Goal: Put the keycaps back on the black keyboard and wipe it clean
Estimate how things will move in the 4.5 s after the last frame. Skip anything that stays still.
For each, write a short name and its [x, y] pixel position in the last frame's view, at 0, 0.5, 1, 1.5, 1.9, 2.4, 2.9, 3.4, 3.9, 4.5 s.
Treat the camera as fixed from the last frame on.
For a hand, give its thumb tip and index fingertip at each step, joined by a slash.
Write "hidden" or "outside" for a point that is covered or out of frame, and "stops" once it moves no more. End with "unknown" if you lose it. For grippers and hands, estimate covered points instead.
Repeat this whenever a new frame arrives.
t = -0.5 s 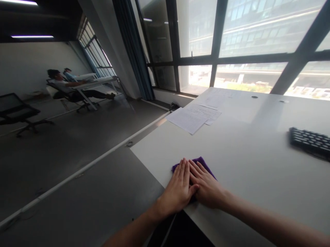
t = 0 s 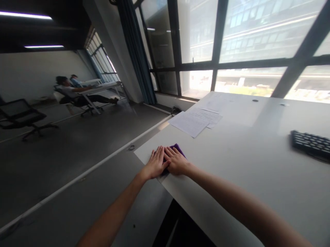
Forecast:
purple cloth: [173, 158] [268, 199] outside hidden hidden hidden hidden hidden hidden hidden
left hand: [170, 161]/[164, 148] [263, 211]/[253, 175] outside [258, 164]/[256, 154] [252, 160]/[249, 149] stops
right hand: [166, 164]/[161, 151] [246, 200]/[247, 175] outside outside [295, 171]/[296, 161] outside outside outside outside unknown

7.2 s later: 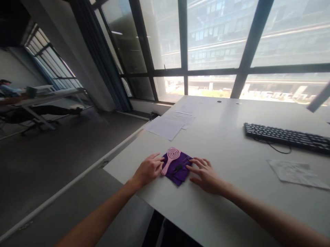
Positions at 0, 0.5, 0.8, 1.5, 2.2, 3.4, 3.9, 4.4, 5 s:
purple cloth: [176, 167] [154, 155] [152, 153] [145, 150] [143, 148] stops
pink hairbrush: [170, 160] [151, 150] [149, 149] [142, 147] [141, 144] stops
small black keycap puller: [178, 167] hidden hidden hidden [144, 151] stops
white wipe: [296, 174] [296, 174] [289, 170] [163, 154] stops
black keyboard: [290, 137] [290, 137] [290, 137] [290, 137] [290, 137] [253, 136] [240, 146] stops
left hand: [162, 165]/[165, 168] [160, 158]/[163, 150] [163, 159]/[164, 150] [155, 152]/[157, 146] [206, 145]/[204, 136] [219, 130]/[216, 131] [206, 134]/[202, 134] [206, 135]/[203, 132] [206, 138]/[202, 134]
right hand: [191, 179]/[186, 168] [204, 160]/[198, 152] [281, 168]/[282, 164] [155, 168]/[157, 156] [274, 144]/[273, 139] [303, 146]/[305, 147] [306, 158]/[297, 160] [305, 157]/[295, 158] [304, 161]/[297, 159]

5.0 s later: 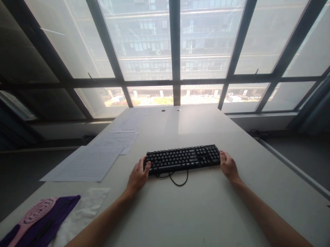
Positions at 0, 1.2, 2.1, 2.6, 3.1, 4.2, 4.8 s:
black keyboard: [183, 158] [185, 158] [185, 159] [184, 150] [187, 138] stops
left hand: [149, 162]/[146, 157] [150, 160]/[148, 154] [150, 159]/[147, 154] [143, 146]/[142, 144] [138, 141]/[144, 138] [151, 149]/[152, 144] [149, 148]/[151, 142]
right hand: [221, 153]/[219, 151] [219, 148]/[216, 146] [219, 147]/[216, 146] [218, 138]/[218, 135] [227, 133]/[227, 128] [203, 128]/[208, 111] [176, 125]/[184, 109]

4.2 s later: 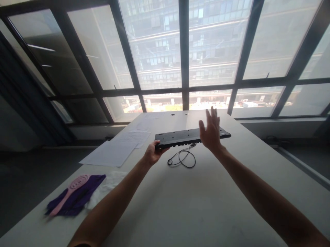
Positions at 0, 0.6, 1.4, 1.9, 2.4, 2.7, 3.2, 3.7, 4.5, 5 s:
black keyboard: [191, 137] [192, 135] [186, 140] [188, 137] [179, 145] [181, 147] [180, 157] [191, 155] [198, 158] [198, 158]
left hand: [160, 142]/[161, 139] [158, 141]/[160, 137] [155, 142]/[157, 138] [153, 143]/[159, 143] [151, 154]/[161, 165] [160, 159]/[158, 172] [163, 170]/[157, 177] [168, 160]/[160, 151] [191, 173]/[192, 159] [116, 174]/[119, 168]
right hand: [202, 122]/[206, 108] [180, 120]/[188, 108] [227, 124]/[221, 126] [223, 127]/[221, 124] [209, 120]/[207, 124] [204, 125]/[205, 129] [198, 132]/[201, 136] [217, 143]/[222, 145] [220, 149]/[220, 145] [206, 161]/[204, 158]

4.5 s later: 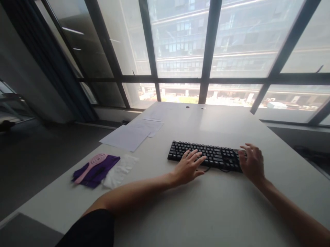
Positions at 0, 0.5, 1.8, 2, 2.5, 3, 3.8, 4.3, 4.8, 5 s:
white wipe: [120, 172] [121, 169] [186, 158] [188, 157] [188, 157] [188, 158] [199, 153] [188, 152] stops
black keyboard: [209, 156] [209, 156] [209, 156] [209, 156] [216, 157] [218, 157] stops
left hand: [203, 172]/[206, 158] [129, 157]/[133, 152] [197, 145]/[203, 143] [187, 144]/[189, 139] [181, 140]/[181, 146] [180, 144]/[180, 144] [180, 170]/[177, 140] [180, 169]/[177, 141] [180, 170]/[180, 144] [180, 170]/[180, 143]
right hand: [241, 152]/[241, 148] [222, 162]/[220, 159] [227, 164]/[221, 157] [219, 171]/[218, 172] [202, 170]/[201, 173] [196, 165]/[195, 155] [190, 156]/[198, 146] [171, 158]/[178, 145] [173, 156]/[178, 144] [173, 155]/[179, 144]

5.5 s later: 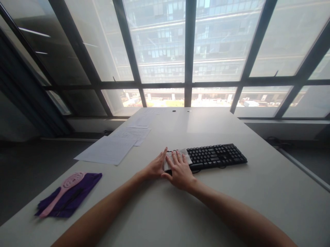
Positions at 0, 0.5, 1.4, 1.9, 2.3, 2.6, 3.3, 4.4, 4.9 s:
white wipe: [178, 159] [187, 159] [187, 158] [181, 165] [183, 163] [183, 163] [180, 165] stops
left hand: [170, 177]/[166, 147] [172, 177]/[168, 148] [172, 167]/[179, 160] [170, 163]/[173, 163] [170, 163]/[174, 162] [169, 162]/[171, 163] [169, 162]/[171, 162] [170, 165]/[173, 164] [170, 165]/[174, 163]
right hand: [162, 174]/[167, 155] [173, 171]/[180, 154] [173, 168]/[180, 154] [168, 180]/[169, 160] [170, 175]/[174, 158] [170, 174]/[173, 158] [166, 184]/[167, 162] [168, 179]/[169, 162] [169, 177]/[172, 160]

